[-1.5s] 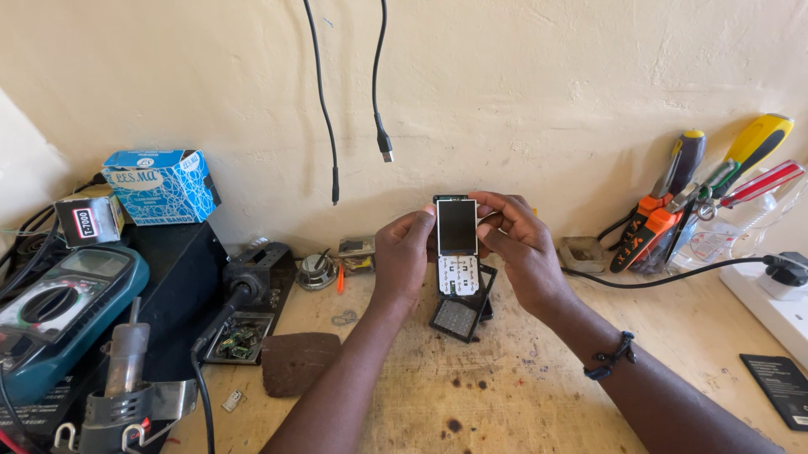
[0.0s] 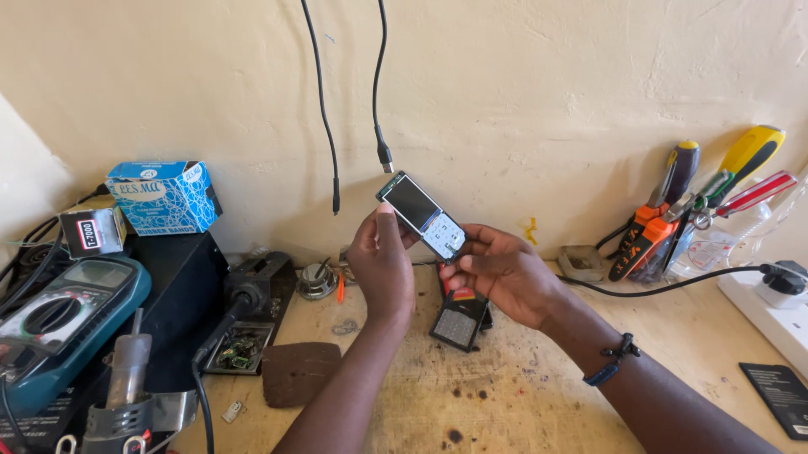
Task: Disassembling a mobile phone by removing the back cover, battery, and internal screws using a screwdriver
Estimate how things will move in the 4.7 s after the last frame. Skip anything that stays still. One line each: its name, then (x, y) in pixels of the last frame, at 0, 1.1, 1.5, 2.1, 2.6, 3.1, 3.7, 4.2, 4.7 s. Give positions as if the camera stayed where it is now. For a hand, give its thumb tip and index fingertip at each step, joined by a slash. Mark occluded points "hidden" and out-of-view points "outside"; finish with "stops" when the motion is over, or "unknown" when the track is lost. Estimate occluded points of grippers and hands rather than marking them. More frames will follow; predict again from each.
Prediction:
opened phone body with screen and white keypad board: (422, 217) (430, 206) (431, 206) (434, 206) (435, 208) (438, 229) (454, 249) (450, 254) (451, 260)
left hand: (391, 211)/(400, 201) (400, 208)/(401, 193) (402, 209)/(401, 192) (407, 209)/(404, 191) (408, 207)/(409, 193) (439, 221)/(436, 215) (462, 235)/(461, 230) (444, 235)/(446, 237) (426, 224)/(443, 230)
right hand: (463, 266)/(450, 233) (473, 243)/(463, 221) (473, 245)/(465, 224) (476, 249)/(467, 226) (476, 253)/(463, 227) (464, 271)/(452, 234) (472, 234)/(482, 194) (484, 233)/(479, 215) (454, 262)/(467, 220)

